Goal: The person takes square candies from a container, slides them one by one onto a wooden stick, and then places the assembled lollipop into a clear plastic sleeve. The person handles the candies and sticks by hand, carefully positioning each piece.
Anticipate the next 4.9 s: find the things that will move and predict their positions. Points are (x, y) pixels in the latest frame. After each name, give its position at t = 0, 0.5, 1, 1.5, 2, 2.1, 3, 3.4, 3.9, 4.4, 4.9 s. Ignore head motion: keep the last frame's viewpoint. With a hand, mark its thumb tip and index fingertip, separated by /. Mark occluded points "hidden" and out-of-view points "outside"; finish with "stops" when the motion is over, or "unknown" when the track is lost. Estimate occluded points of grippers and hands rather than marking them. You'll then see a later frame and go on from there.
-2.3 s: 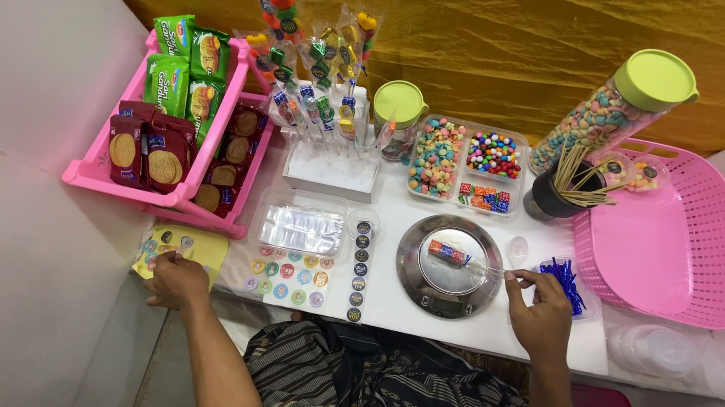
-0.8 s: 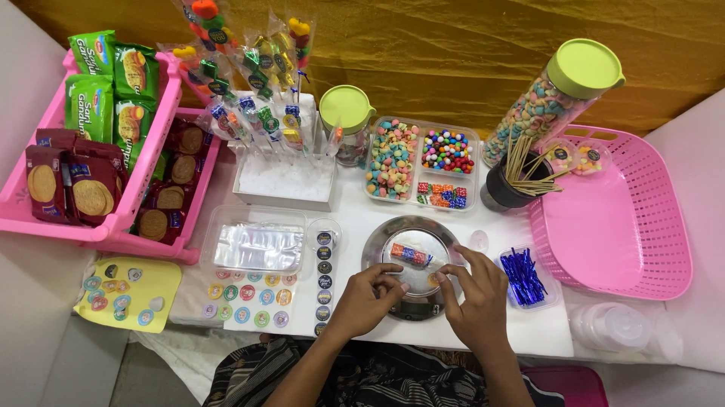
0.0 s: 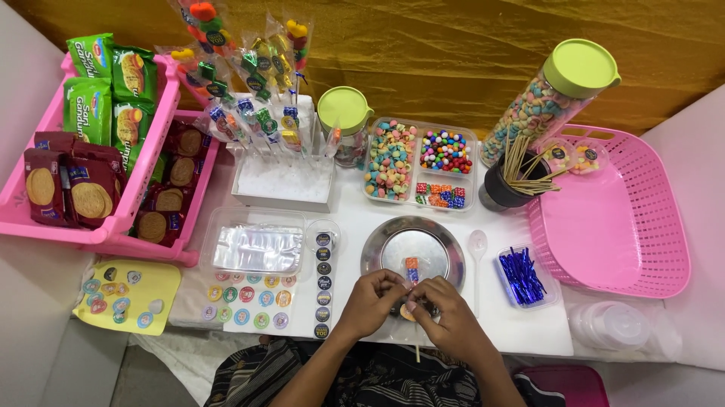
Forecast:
round orange sticker: (407, 312) (416, 292) (415, 278) (417, 279) (415, 281) (415, 280) (418, 286) (426, 280) (421, 278) (413, 283) (414, 285)
left hand: (408, 287)/(407, 289) (407, 280)/(404, 284) (414, 289)/(416, 274) (419, 290)/(414, 282) (414, 288)/(413, 280) (412, 287)/(411, 278) (417, 290)/(410, 280) (419, 292)/(410, 278) (418, 291)/(412, 277) (410, 290)/(415, 279) (414, 291)/(416, 291)
right hand: (408, 304)/(411, 308) (424, 285)/(420, 288) (424, 277)/(425, 272) (420, 281)/(425, 276) (424, 279)/(423, 279) (424, 280)/(423, 279) (423, 291)/(423, 275) (431, 279)/(432, 271) (427, 278)/(428, 269) (420, 285)/(417, 276) (422, 285)/(418, 282)

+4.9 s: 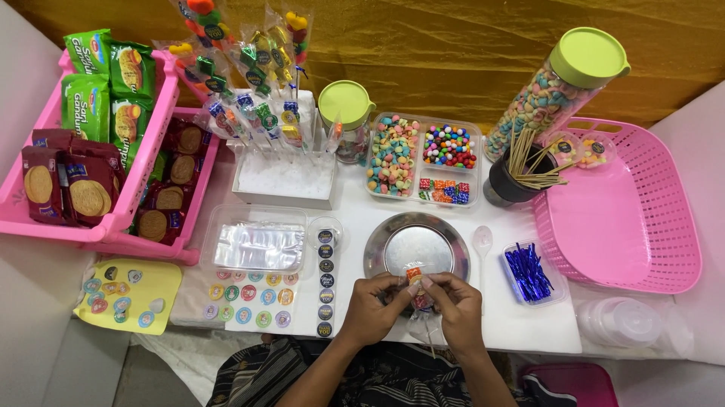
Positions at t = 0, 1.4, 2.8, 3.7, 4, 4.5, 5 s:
wrapped dice-candy lollipop: (418, 289) (414, 289) (412, 285) (398, 263) (394, 258) (372, 246) (367, 244)
round orange sticker: (417, 283) (414, 283) (410, 276) (395, 251) (392, 246) (367, 234) (361, 233)
left hand: (416, 288)/(419, 288) (411, 284)/(415, 288) (402, 282)/(405, 273) (410, 290)/(415, 281) (403, 280)/(409, 274) (384, 264)/(390, 266) (379, 260)/(379, 260)
right hand: (425, 282)/(421, 280) (421, 282)/(419, 276) (432, 291)/(423, 265) (413, 296)/(412, 278) (406, 295)/(406, 271) (404, 299)/(406, 296) (403, 300)/(405, 294)

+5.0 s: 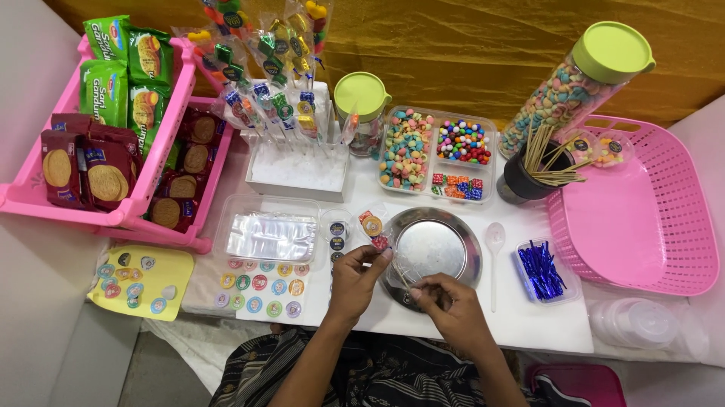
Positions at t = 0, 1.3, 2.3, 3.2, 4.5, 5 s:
wrapped dice-candy lollipop: (378, 237) (208, 141) (227, 134) stops
round orange sticker: (373, 226) (201, 138) (221, 129) stops
left hand: (390, 253)/(390, 253) (230, 149)/(230, 158) (242, 147)/(244, 147) (245, 145)/(245, 150) (424, 299)/(424, 285) (429, 299)/(427, 286)
right hand: (414, 293)/(415, 288) (438, 278)/(439, 276) (435, 277)/(436, 276) (433, 277)/(434, 277) (429, 279)/(430, 277) (555, 144)/(557, 118)

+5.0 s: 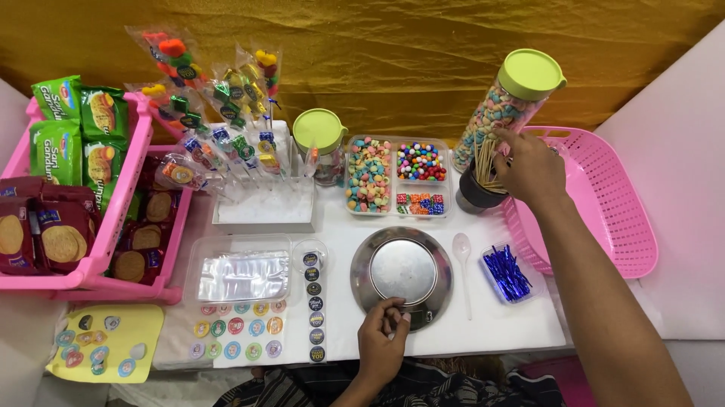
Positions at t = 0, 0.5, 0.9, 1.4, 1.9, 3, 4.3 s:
thin wooden stick: hidden hidden hidden hidden (382, 285) (403, 297) (414, 309)
left hand: (407, 316)/(404, 303) (409, 315)/(407, 303) (409, 315)/(407, 304) (408, 314)/(406, 304) (382, 301)/(393, 295) (407, 315)/(406, 318) (415, 331)/(412, 331)
right hand: (498, 156)/(496, 132) (497, 154)/(499, 139) (502, 154)/(509, 153) (558, 134)/(563, 134) (385, 336)/(391, 339) (422, 199)/(417, 193) (427, 259)/(427, 245)

